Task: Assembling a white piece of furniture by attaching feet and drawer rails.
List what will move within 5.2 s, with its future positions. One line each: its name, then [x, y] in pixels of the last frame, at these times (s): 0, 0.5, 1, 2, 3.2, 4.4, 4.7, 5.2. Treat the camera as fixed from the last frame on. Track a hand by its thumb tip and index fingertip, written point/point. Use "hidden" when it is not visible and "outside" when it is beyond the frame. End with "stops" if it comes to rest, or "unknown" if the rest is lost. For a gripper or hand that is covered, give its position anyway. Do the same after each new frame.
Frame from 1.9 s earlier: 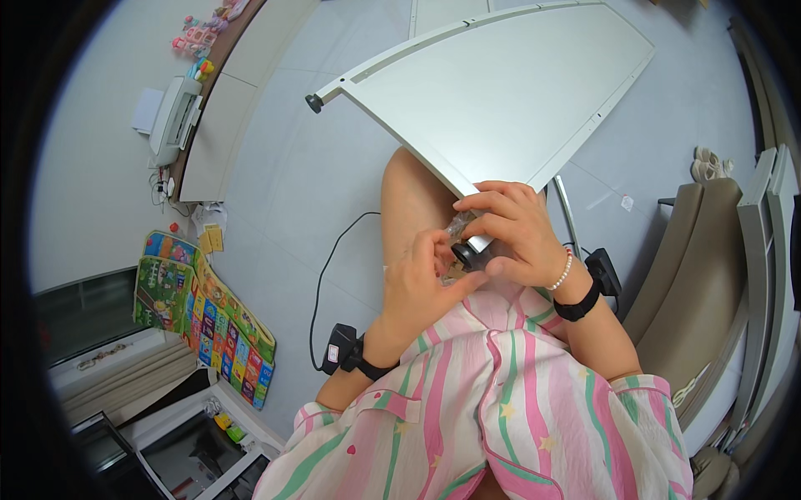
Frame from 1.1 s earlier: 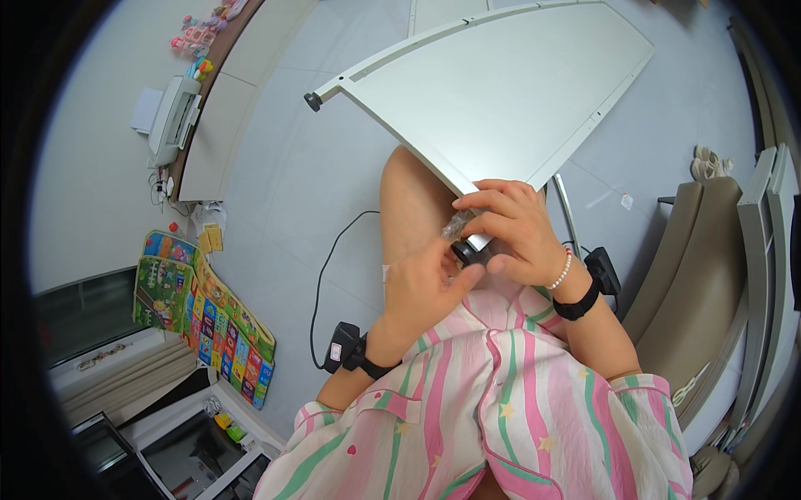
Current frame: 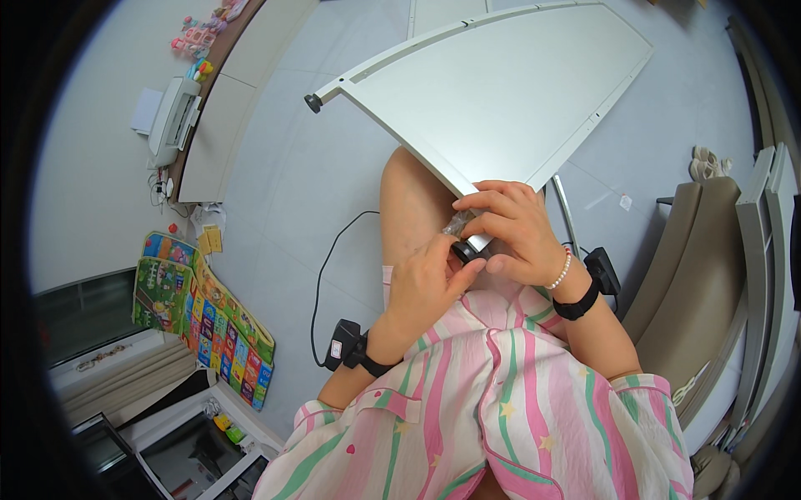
left hand: [480, 262]/[458, 247] [477, 263]/[459, 239] [475, 254]/[467, 258] [463, 237]/[472, 268] [487, 262]/[458, 258] [456, 228]/[478, 265] [462, 231]/[469, 268] [476, 252]/[468, 266]

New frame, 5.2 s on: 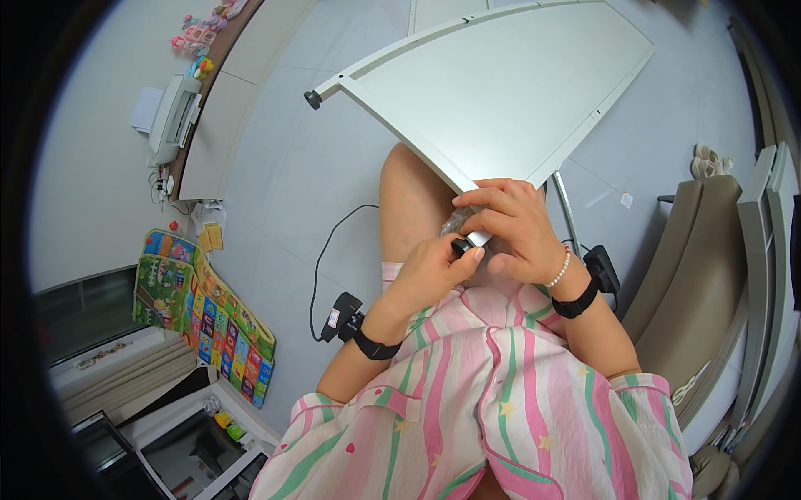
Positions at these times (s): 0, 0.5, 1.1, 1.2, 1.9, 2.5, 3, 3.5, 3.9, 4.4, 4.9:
white framed panel: [491, 94] [489, 92] [489, 93] [489, 94] [525, 71] [504, 83] [494, 84] [500, 75] [500, 71] [499, 72] [529, 64]
left hand: [475, 247]/[467, 261] [481, 255]/[458, 245] [453, 224]/[475, 266] [457, 225]/[474, 265] [480, 263]/[456, 245] [446, 232]/[470, 253] [445, 234]/[471, 254] [440, 191]/[440, 180] [454, 171]/[454, 170] [446, 167]/[457, 172] [481, 168]/[493, 178]
right hand: [481, 264]/[473, 227] [479, 262]/[473, 219] [477, 264]/[473, 218] [477, 263]/[473, 218] [475, 267]/[466, 224] [479, 258]/[472, 218] [485, 234]/[471, 221] [486, 237]/[474, 222] [486, 234]/[476, 224] [488, 203]/[486, 181] [488, 179]/[507, 158]

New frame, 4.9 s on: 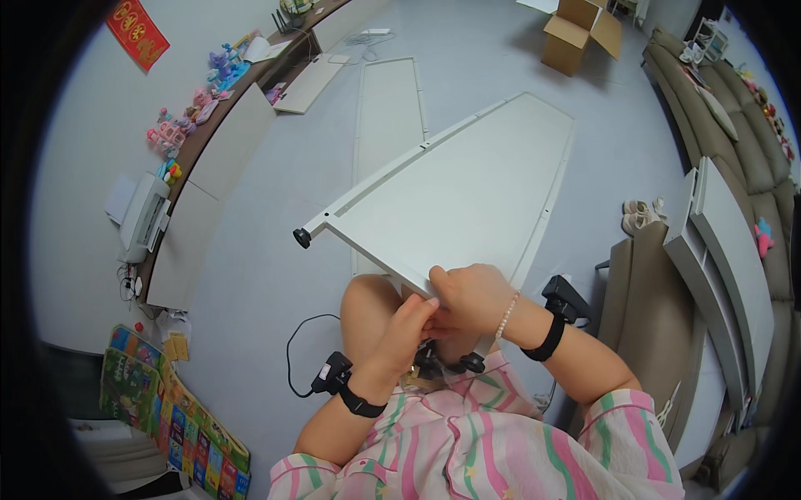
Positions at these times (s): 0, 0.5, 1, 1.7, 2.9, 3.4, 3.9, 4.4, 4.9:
white framed panel: [461, 197] [465, 181] [488, 158] [504, 174] [509, 178] [508, 179] [532, 158] stops
white framed panel: [389, 122] [389, 122] [389, 122] [389, 122] [389, 122] [389, 122] [389, 122] [353, 167] [347, 174]
small white scrap: hidden hidden hidden hidden [383, 285] [385, 285] [412, 296] stops
left hand: [430, 295]/[441, 301] [457, 275]/[464, 281] [402, 226]/[405, 230] [428, 219]/[426, 224] [372, 280]/[373, 276] [383, 299]/[386, 284] [404, 311]/[408, 301] [395, 302]/[396, 293] [381, 304]/[382, 303]
right hand: [436, 304]/[450, 284] [473, 279]/[479, 258] [504, 243]/[507, 227] [517, 270]/[516, 263] [525, 263]/[525, 262] [523, 263]/[523, 262] [500, 255]/[503, 257] [440, 272]/[438, 269] [440, 270]/[437, 268]

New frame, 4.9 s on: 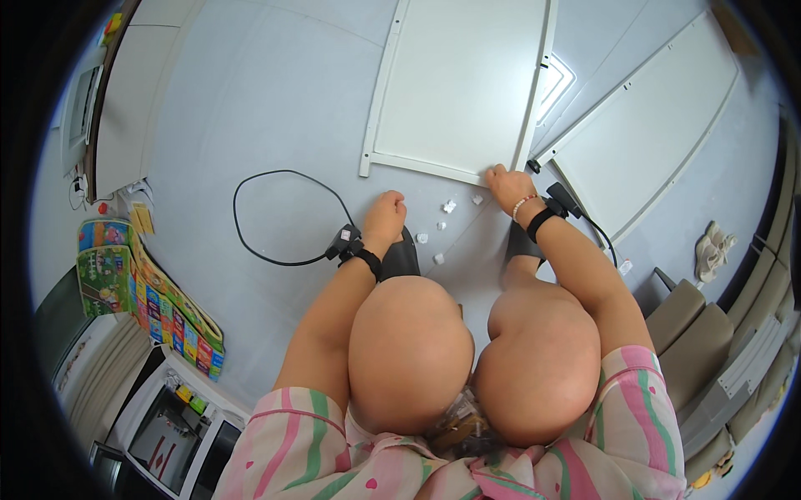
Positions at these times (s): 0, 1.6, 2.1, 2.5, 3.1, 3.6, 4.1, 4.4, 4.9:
white framed panel: [463, 72] [507, 12] [521, 155] [524, 193] [526, 203] [525, 218] [509, 178] stops
black screw-in foot: hidden hidden hidden hidden [476, 427] [343, 430] [310, 397] [305, 390] [313, 378]
left hand: [401, 200]/[401, 195] [242, 212]/[278, 195] [260, 363]/[287, 356] [305, 398]/[289, 375] [475, 426]/[474, 425] [342, 433]/[336, 421] [308, 400]/[303, 386] [302, 395]/[298, 376] [307, 384]/[309, 365]
right hand: [501, 182]/[498, 176] [613, 283]/[626, 272] [598, 398]/[613, 400] [589, 394]/[605, 396] [573, 410]/[589, 402] [395, 445]/[397, 452] [361, 389]/[352, 395] stops

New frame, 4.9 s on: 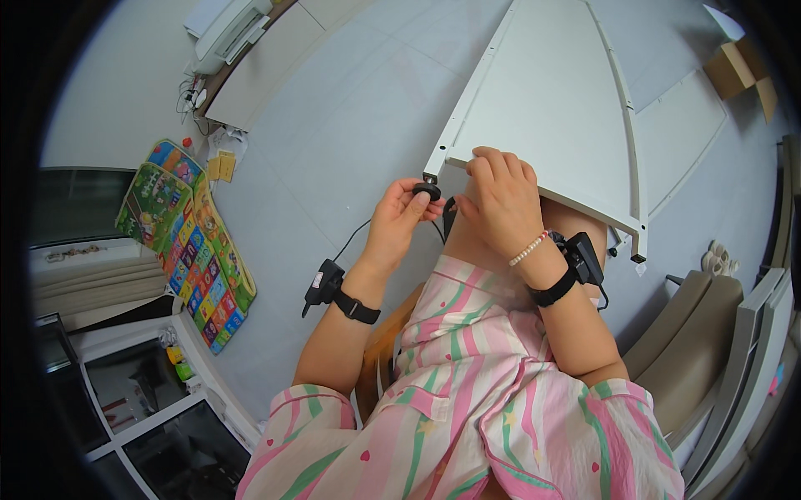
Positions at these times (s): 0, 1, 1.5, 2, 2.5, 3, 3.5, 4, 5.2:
white framed panel: [546, 107] [550, 108] [552, 108] [553, 108] [560, 105] stops
left hand: [423, 190]/[427, 183] [423, 196]/[413, 173] [436, 196]/[414, 177] [438, 190]/[415, 184] [431, 196]/[413, 175] [432, 193]/[422, 190] [420, 176]/[430, 204] [436, 197]/[409, 196] [403, 172]/[437, 206]

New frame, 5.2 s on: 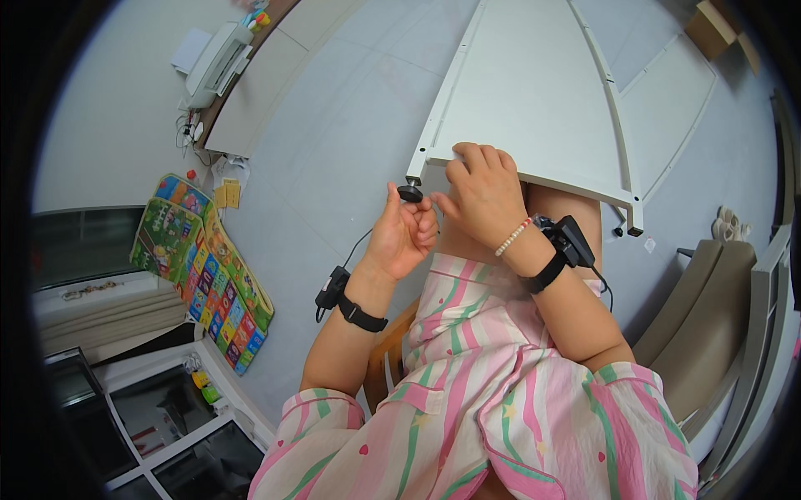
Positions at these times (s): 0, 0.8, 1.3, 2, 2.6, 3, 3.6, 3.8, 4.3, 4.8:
left hand: [387, 178]/[423, 206] [414, 183]/[412, 201] [403, 176]/[415, 199] [409, 180]/[421, 189] [399, 181]/[425, 182] [392, 177]/[431, 182] [403, 181]/[418, 188] [394, 180]/[424, 194] [407, 179]/[413, 192] [394, 178]/[419, 199]
right hand: [443, 193]/[455, 167] [420, 193]/[452, 171] [421, 193]/[450, 171] [427, 193]/[450, 175] [424, 197]/[448, 174] [420, 196]/[447, 171] [421, 193]/[449, 172] [420, 198]/[448, 173] [427, 194]/[449, 175] [420, 198]/[450, 172]

